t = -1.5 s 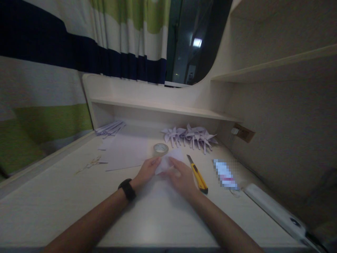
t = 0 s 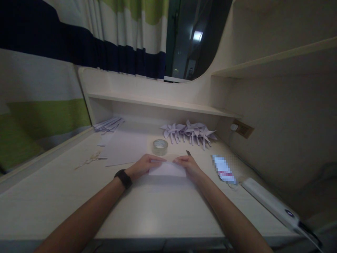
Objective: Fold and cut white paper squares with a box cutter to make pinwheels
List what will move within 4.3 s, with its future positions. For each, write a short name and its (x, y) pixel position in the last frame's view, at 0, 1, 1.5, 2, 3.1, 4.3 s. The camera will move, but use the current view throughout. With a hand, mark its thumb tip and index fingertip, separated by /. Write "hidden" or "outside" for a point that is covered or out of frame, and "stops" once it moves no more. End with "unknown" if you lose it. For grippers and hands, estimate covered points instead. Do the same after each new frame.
left hand: (162, 164)/(165, 161) (165, 162)/(165, 167) (165, 166)/(164, 168) (164, 163)/(160, 172) (163, 164)/(164, 171) (164, 162)/(164, 167)

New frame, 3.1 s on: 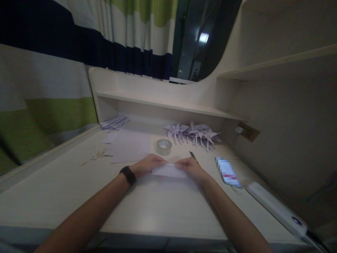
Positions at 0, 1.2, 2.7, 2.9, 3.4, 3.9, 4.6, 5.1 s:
white paper strip: (170, 170) (171, 167) stops
left hand: (168, 164)/(168, 171) (168, 161)/(168, 167) (167, 161)/(170, 159) (168, 160)/(170, 160) (168, 165)/(169, 162) (168, 161)/(168, 166) (168, 165)/(171, 163) (168, 161)/(170, 163)
right hand: (176, 166)/(174, 166) (181, 160)/(175, 163) (185, 163)/(181, 159) (183, 160)/(180, 160) (177, 167)/(176, 163) (178, 161)/(177, 164) (180, 167)/(176, 165) (179, 162)/(179, 165)

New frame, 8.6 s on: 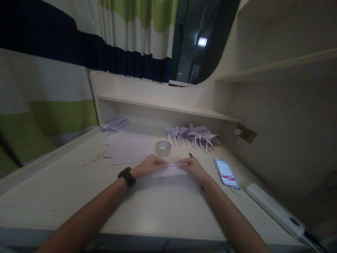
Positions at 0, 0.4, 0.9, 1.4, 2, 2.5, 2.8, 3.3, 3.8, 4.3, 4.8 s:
white paper strip: (172, 170) (172, 170) (172, 168) stops
left hand: (169, 166)/(168, 171) (168, 167)/(168, 171) (168, 165)/(170, 163) (168, 165)/(168, 162) stops

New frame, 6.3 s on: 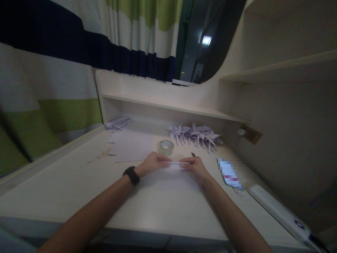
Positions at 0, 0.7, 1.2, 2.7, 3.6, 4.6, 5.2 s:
left hand: (170, 165)/(171, 162) (171, 164)/(171, 163) (170, 164)/(171, 161) (171, 164)/(172, 161) (171, 166)/(172, 163) (171, 168)/(172, 165) (171, 166)/(170, 169)

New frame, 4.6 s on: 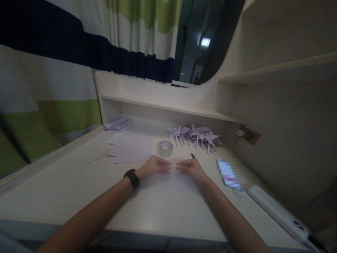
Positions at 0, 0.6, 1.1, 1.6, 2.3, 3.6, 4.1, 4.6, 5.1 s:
white paper strip: (174, 167) (173, 167) (172, 168) (172, 169) (173, 170) (154, 144) stops
yellow box cutter: (193, 156) (193, 156) (193, 156) (193, 156) (193, 156) (197, 169) (190, 166) (170, 167) (163, 164)
left hand: (171, 169)/(172, 166) (171, 167)/(170, 170) (170, 171)/(172, 170) (169, 174)/(175, 162) (171, 173)/(170, 173) (156, 150)/(153, 151) stops
right hand: (177, 167)/(176, 166) (176, 169)/(175, 165) (176, 171)/(172, 169) (177, 173)/(169, 175) (177, 170)/(173, 170) (194, 163)/(199, 164) (186, 161)/(187, 162) (169, 167)/(172, 166) (166, 166)/(166, 163)

